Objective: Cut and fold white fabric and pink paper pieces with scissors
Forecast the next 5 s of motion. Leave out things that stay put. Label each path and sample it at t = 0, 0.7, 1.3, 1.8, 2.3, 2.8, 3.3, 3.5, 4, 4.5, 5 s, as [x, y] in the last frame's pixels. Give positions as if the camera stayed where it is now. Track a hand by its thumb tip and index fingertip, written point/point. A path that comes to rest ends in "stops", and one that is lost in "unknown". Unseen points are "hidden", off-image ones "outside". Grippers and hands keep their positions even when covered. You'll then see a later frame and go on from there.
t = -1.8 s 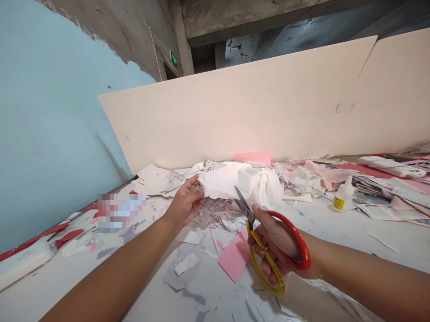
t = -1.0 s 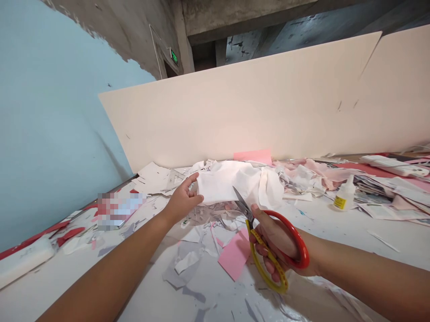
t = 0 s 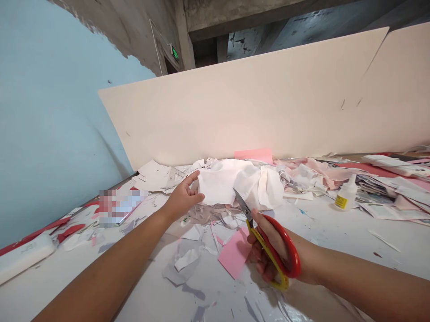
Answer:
scissors with red and yellow handles: [259, 234] [254, 222] [255, 222] [267, 201] [262, 195] [258, 192] [257, 192] [256, 193] [256, 194] [254, 198] [247, 196]
large white fabric sheet: [241, 182] [240, 182] [239, 181] [238, 179] [235, 177] stops
left hand: [203, 195]/[197, 173] [203, 193]/[197, 171] [202, 193]/[196, 171] [194, 188]/[195, 172] [191, 190]/[195, 175] stops
right hand: [254, 209]/[256, 239] [249, 197]/[250, 229] [249, 200]/[253, 232] [264, 193]/[273, 219] [259, 195]/[262, 207] [253, 191]/[259, 205] [252, 190]/[263, 204] [251, 191]/[262, 204] [251, 189]/[261, 207] [249, 198]/[258, 210] [242, 195]/[246, 209]

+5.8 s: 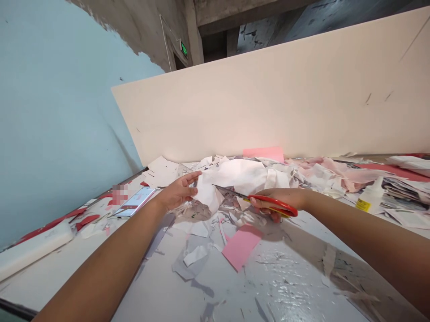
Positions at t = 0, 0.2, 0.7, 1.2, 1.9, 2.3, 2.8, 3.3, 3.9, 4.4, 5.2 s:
scissors with red and yellow handles: [257, 199] [255, 197] [250, 194] [248, 199] [240, 194] [242, 194] [239, 197] [239, 195] [242, 195] [258, 205] hidden
small white fabric piece: [208, 196] [209, 195] [207, 193] [206, 198] [206, 198] [208, 199] [210, 203] [210, 201] [207, 201] [200, 204] [244, 236]
left hand: [199, 190]/[203, 173] [199, 190]/[203, 173] [198, 190]/[203, 173] [198, 191]/[203, 173] [200, 193]/[205, 174] [198, 197]/[204, 176] [199, 198]/[206, 176] [200, 199]/[207, 177] [197, 195]/[200, 171] [190, 196]/[199, 176] [223, 256]/[225, 217]
right hand: [251, 201]/[262, 212] [248, 198]/[257, 212] [244, 195]/[254, 208] [242, 202]/[252, 212] [234, 197]/[243, 208] [236, 197]/[252, 206] [232, 198]/[242, 212] [230, 198]/[240, 207] [237, 201]/[247, 206] [268, 209]/[270, 207] [257, 223]/[257, 213]

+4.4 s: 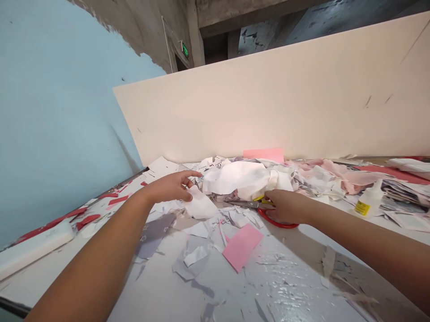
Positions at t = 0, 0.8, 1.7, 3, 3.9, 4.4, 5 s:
scissors with red and yellow handles: [258, 206] hidden [275, 203] stops
pink paper rectangle: [242, 247] hidden hidden hidden hidden hidden [251, 256]
small white fabric piece: [200, 205] [244, 237] [245, 250] [240, 217] [235, 217] [216, 208] [223, 229]
left hand: [190, 197]/[200, 177] [223, 257]/[225, 217] [237, 241]/[226, 241] [229, 219]/[224, 222] [225, 214]/[218, 213] [213, 202]/[212, 206] [234, 237]/[236, 209]
right hand: [268, 210]/[270, 208] [257, 224]/[257, 214] [259, 222]/[258, 223] [255, 208]/[253, 204] [253, 206]/[256, 207] [258, 202]/[262, 208] [244, 237]/[246, 247]

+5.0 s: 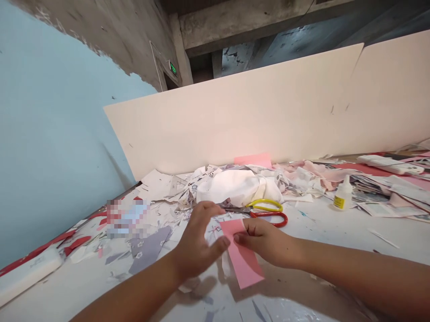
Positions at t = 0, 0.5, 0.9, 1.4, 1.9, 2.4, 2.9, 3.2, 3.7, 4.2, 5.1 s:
pink paper rectangle: [242, 254] [239, 234] [233, 223] [229, 221] [229, 221] [229, 222] [229, 223] [229, 225] [228, 223] [228, 221] [226, 216]
small white fabric piece: [216, 233] [233, 249] [234, 238] [233, 236] [232, 234] [232, 234] [233, 237] [234, 240] [230, 236] [231, 233] [229, 226]
left hand: [227, 238]/[227, 213] [223, 223]/[221, 223] [222, 221]/[212, 221] [221, 222]/[216, 220] [223, 226]/[223, 215] [223, 226]/[223, 217] [168, 197]/[160, 192] [174, 200]/[173, 194] [221, 226]/[217, 222] [221, 222]/[223, 217] [220, 217]/[220, 213]
right hand: [236, 238]/[238, 247] [245, 238]/[255, 236] [242, 221]/[247, 220] [243, 215]/[248, 213] [244, 216]/[248, 214] [242, 217]/[247, 215] [243, 217]/[247, 216] [244, 219]/[248, 217] [241, 218]/[245, 217] [242, 216]/[247, 216] [245, 202]/[248, 204]

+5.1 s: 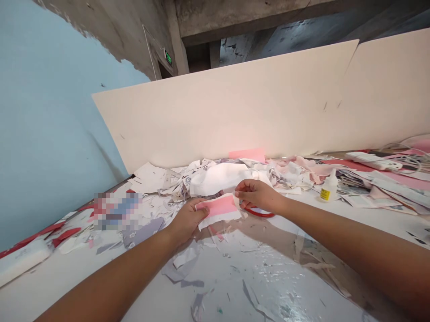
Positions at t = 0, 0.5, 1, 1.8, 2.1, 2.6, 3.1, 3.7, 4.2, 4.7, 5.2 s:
scissors with red and yellow handles: [253, 209] [248, 202] [269, 196] [268, 214] [266, 216] [266, 215] [266, 216] [264, 217] [267, 220] stops
pink paper rectangle: [217, 207] [216, 205] [208, 198] [203, 185] [204, 186] [207, 188] [207, 188] [206, 188] [210, 191] [215, 194] [215, 193]
small white fabric piece: [220, 216] [219, 214] [212, 206] [207, 192] [208, 193] [212, 196] [212, 197] [211, 197] [214, 201] [218, 205] [219, 204]
left hand: [211, 208]/[212, 204] [212, 206]/[211, 200] [204, 201]/[200, 194] [197, 191]/[190, 184] [197, 191]/[191, 184] [199, 194]/[193, 186] [199, 193]/[193, 186] [199, 194]/[194, 186] [202, 196]/[197, 188] [205, 199]/[201, 191] [205, 199]/[201, 191]
right hand: [237, 193]/[239, 196] [264, 208]/[262, 210] [292, 202]/[289, 197] [263, 212]/[266, 229] [264, 214]/[274, 233] [261, 213]/[263, 231] [259, 216]/[270, 231] [255, 218]/[271, 230] [265, 221]/[259, 236] [265, 217]/[260, 233] [264, 217]/[260, 234]

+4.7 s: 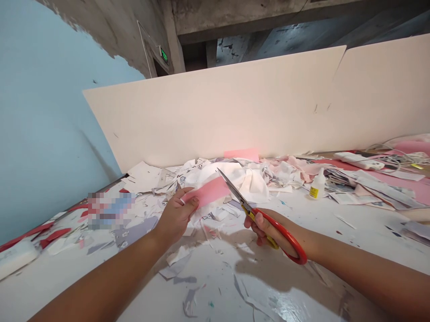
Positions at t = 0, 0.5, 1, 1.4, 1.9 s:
pink paper rectangle: [208, 192] [208, 191] [208, 192] [209, 191] [230, 228]
small white fabric piece: [211, 203] [211, 202] [211, 202] [212, 203] [229, 243]
left hand: [198, 197]/[194, 189] [198, 197]/[195, 190] [198, 197]/[195, 190] [197, 198]/[194, 189] [221, 224]/[221, 221]
right hand: [255, 213]/[251, 230] [254, 213]/[250, 230] [252, 214]/[263, 231] [251, 213]/[264, 231] [245, 230]/[260, 227]

